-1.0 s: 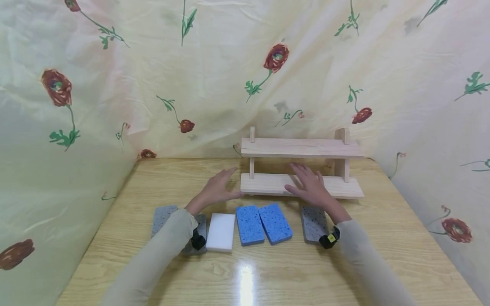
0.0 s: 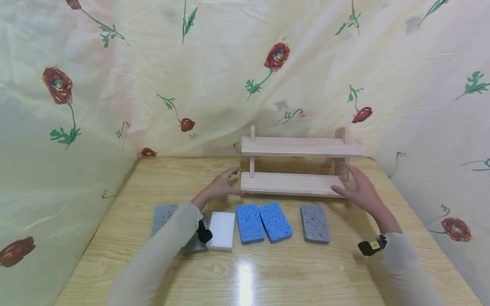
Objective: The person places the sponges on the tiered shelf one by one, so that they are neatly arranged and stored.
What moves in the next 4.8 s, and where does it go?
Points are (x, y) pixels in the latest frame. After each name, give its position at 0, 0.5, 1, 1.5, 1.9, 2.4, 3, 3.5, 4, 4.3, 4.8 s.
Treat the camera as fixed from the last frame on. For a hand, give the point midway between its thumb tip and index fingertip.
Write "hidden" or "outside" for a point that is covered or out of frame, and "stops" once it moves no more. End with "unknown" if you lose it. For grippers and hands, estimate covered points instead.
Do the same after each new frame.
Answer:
right hand: (347, 175) (359, 178) (356, 185) (354, 187) (353, 187) (349, 187) stops

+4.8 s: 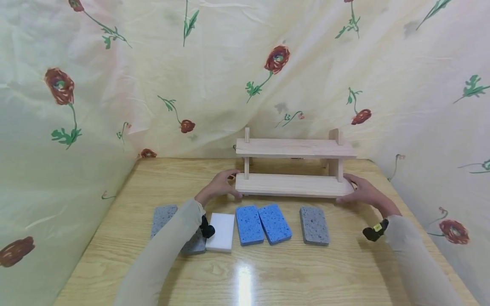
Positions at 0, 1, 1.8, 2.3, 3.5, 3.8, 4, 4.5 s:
right hand: (347, 187) (351, 187) (351, 184) (349, 179) (318, 218) (320, 222) stops

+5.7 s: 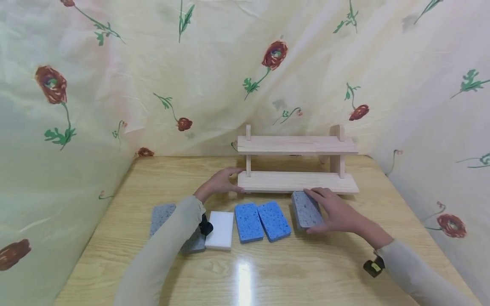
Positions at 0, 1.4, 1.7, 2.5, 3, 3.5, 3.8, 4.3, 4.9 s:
gray speckled sponge: (308, 210) (298, 184) (295, 177) (290, 160) (285, 148) (280, 140) (275, 137) (269, 136) (265, 137)
right hand: (313, 210) (306, 184) (302, 178) (297, 160) (292, 148) (286, 140) (281, 137) (275, 136) (271, 137)

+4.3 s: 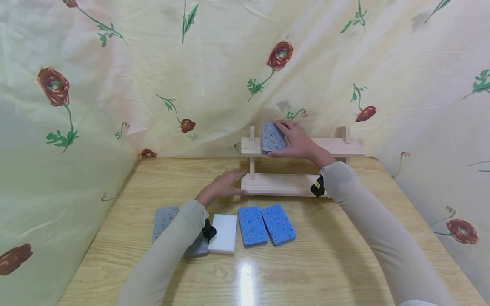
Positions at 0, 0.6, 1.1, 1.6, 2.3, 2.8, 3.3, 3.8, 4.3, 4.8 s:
right hand: (280, 138) (276, 139) (274, 140) (273, 141) (274, 141) (274, 143) (278, 150) (281, 167) (283, 188) (285, 213)

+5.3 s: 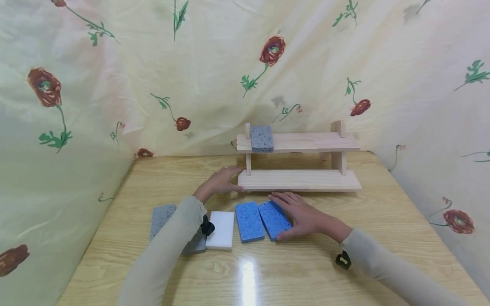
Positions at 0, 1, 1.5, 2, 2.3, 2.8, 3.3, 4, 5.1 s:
blue speckled sponge: (275, 220) (275, 220) (275, 220) (276, 220) (276, 220) (276, 221) (275, 220) (278, 220) (286, 184)
right hand: (281, 216) (281, 219) (281, 219) (282, 218) (282, 218) (282, 219) (282, 219) (284, 217) (294, 184)

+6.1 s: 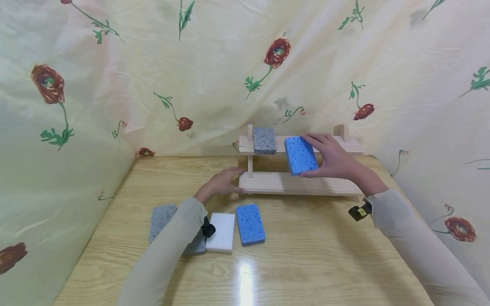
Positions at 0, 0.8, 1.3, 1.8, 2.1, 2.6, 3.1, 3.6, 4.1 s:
blue speckled sponge: (301, 156) (301, 141) (299, 137) (296, 138) stops
right hand: (310, 156) (308, 141) (306, 137) (303, 138) stops

